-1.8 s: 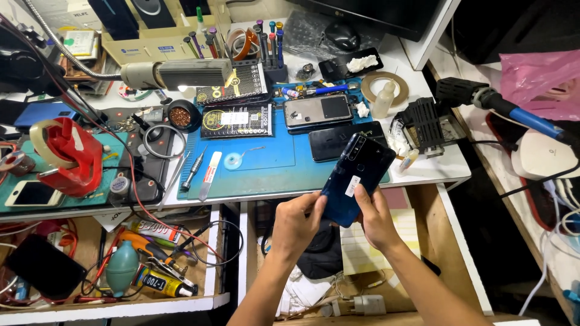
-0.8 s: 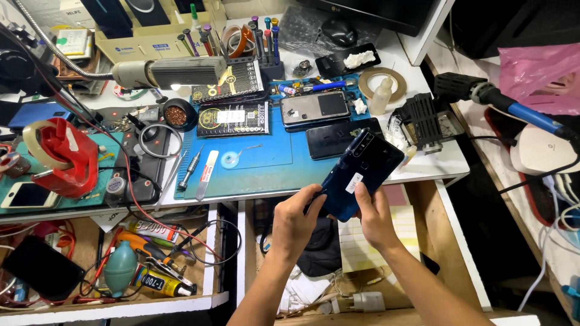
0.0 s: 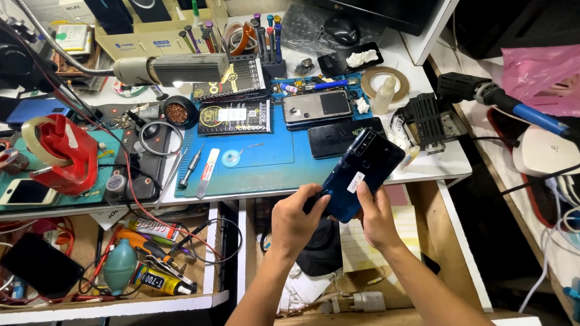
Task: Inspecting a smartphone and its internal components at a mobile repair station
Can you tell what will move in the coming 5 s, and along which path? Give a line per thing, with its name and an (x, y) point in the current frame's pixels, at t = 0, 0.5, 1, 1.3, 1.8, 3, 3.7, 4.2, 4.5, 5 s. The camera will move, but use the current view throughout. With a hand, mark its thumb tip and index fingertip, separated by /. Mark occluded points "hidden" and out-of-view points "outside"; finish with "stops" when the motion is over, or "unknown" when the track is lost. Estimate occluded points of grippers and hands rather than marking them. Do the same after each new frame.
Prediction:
left hand: (326, 195)/(318, 191) (318, 193)/(317, 196) (323, 192)/(320, 190) (317, 192)/(316, 196) (319, 193)/(314, 187) (324, 199)/(315, 200) (314, 196)/(307, 197) (319, 199)/(313, 206) (316, 199)/(311, 210) (321, 205)/(312, 202)
right hand: (359, 180)/(349, 175) (358, 182)/(349, 179) (359, 180)/(350, 177) (355, 185)/(348, 184) (362, 177)/(352, 171) (356, 185)/(348, 183) (362, 179)/(351, 175) (352, 187)/(346, 191) (358, 181)/(345, 177) (361, 183)/(349, 173)

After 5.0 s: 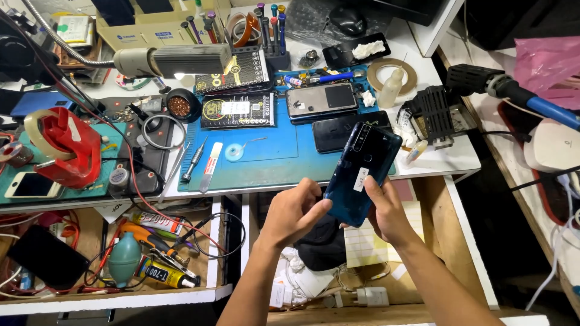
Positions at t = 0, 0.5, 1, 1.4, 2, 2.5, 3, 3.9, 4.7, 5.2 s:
dark blue smartphone with white sticker: (362, 174) (360, 175) (362, 180) (369, 179) (367, 169) (370, 171) (378, 168) (353, 176) stops
left hand: (326, 200)/(318, 197) (320, 194)/(318, 208) (333, 199)/(332, 212) (338, 199)/(336, 210) (273, 172)/(265, 177) (264, 194)/(262, 177) (336, 195)/(337, 179) (318, 198)/(313, 188) (322, 201)/(315, 187) (327, 202)/(317, 187)
right hand: (368, 178)/(356, 168) (370, 179)/(354, 163) (374, 182)/(354, 183) (381, 182)/(354, 187) (376, 169)/(363, 165) (379, 170)/(364, 167) (381, 171)/(371, 162) (378, 181)/(359, 173) (376, 184)/(363, 181) (377, 183)/(360, 173)

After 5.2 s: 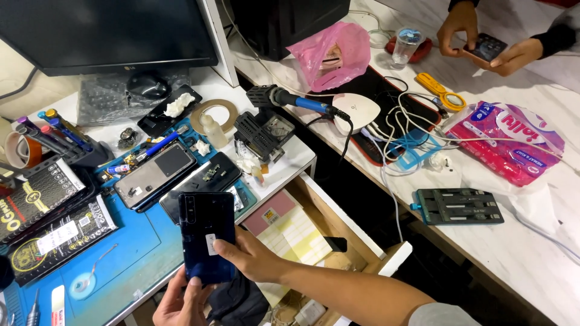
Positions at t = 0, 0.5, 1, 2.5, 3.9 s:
dark blue smartphone with white sticker: (208, 238) (208, 238) (209, 237) (218, 229) (218, 232)
left hand: (199, 277)/(186, 266) (198, 276)/(189, 266) (197, 277)/(191, 267) (193, 281)/(186, 265) (190, 286)/(186, 266)
right hand: (215, 243)/(204, 237) (215, 243)/(202, 231) (215, 243)/(203, 232) (233, 231)/(221, 215) (234, 232)/(222, 216)

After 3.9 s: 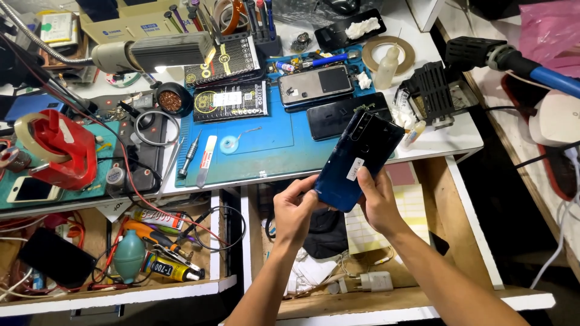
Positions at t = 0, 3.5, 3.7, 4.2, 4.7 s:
dark blue smartphone with white sticker: (359, 160) (336, 162) (332, 166) (334, 160) (336, 166)
right hand: (367, 169)/(361, 150) (330, 161)/(316, 150) (320, 163)/(316, 151) (305, 164)/(313, 143) (301, 172)/(305, 152)

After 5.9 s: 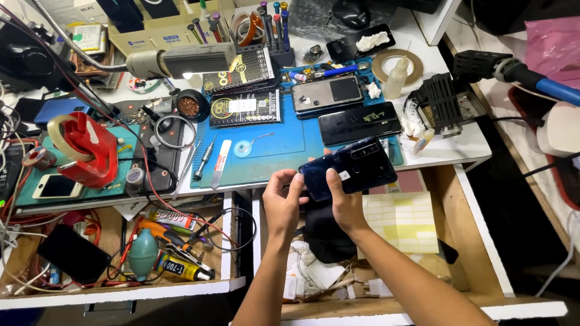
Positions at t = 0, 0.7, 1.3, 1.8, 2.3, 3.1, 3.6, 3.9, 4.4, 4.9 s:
dark blue smartphone with white sticker: (347, 169) (341, 177) (351, 165) (353, 164) (346, 165) (345, 162) (337, 165) (331, 173) (324, 174) (322, 176)
left hand: (300, 174)/(297, 174) (296, 177)/(300, 179) (299, 175)/(298, 170) (298, 176)/(301, 175) (304, 180)/(307, 183) (265, 181)/(270, 178) (272, 164)/(276, 152) (312, 172)/(311, 157) (310, 176)/(305, 164) (306, 174)/(303, 168)
right hand: (326, 170)/(324, 151) (316, 179)/(310, 161) (327, 167)/(328, 148) (327, 165)/(329, 147) (346, 159)/(329, 148) (341, 157)/(321, 147) (325, 168)/(315, 155) (318, 176)/(317, 171) (313, 175)/(315, 179) (313, 175)/(313, 184)

